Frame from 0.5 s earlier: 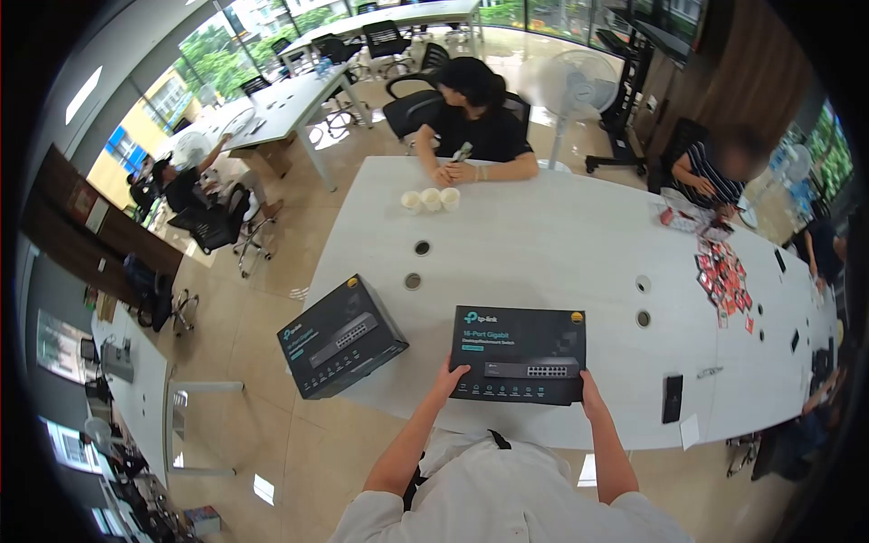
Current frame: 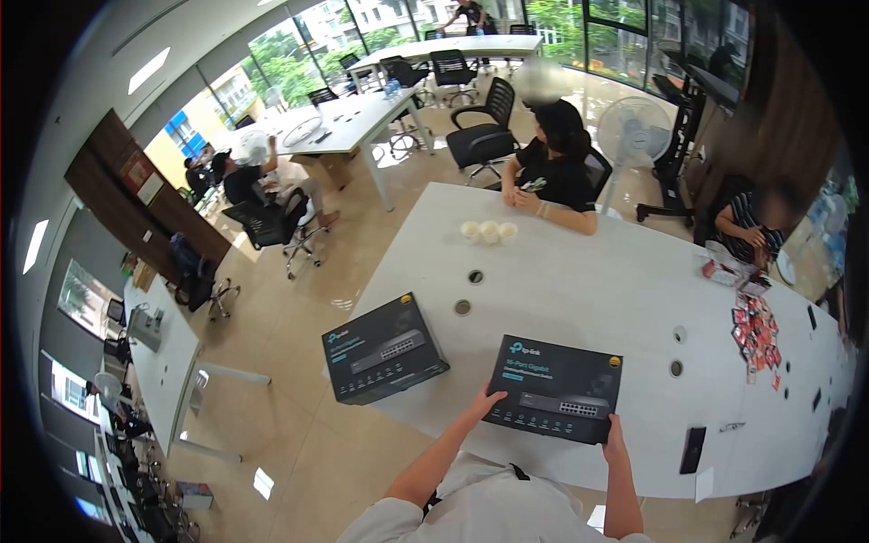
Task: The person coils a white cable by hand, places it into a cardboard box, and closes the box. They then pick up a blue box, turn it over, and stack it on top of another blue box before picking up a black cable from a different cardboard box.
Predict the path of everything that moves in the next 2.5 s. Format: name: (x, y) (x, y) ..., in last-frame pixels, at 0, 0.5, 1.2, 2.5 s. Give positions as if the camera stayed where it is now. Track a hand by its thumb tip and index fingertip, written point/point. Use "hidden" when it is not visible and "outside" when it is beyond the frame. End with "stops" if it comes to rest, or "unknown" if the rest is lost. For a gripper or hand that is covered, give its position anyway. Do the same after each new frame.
dark TP-Link switch box: (553, 388) (550, 412) (544, 414) (523, 423)
left hand: (506, 392)/(499, 381) (497, 413)/(492, 403) (396, 296)/(370, 291) (441, 385)/(467, 394)
right hand: (612, 414)/(601, 413) (605, 441)/(592, 437) (601, 447)/(594, 442) (616, 423)/(604, 417)

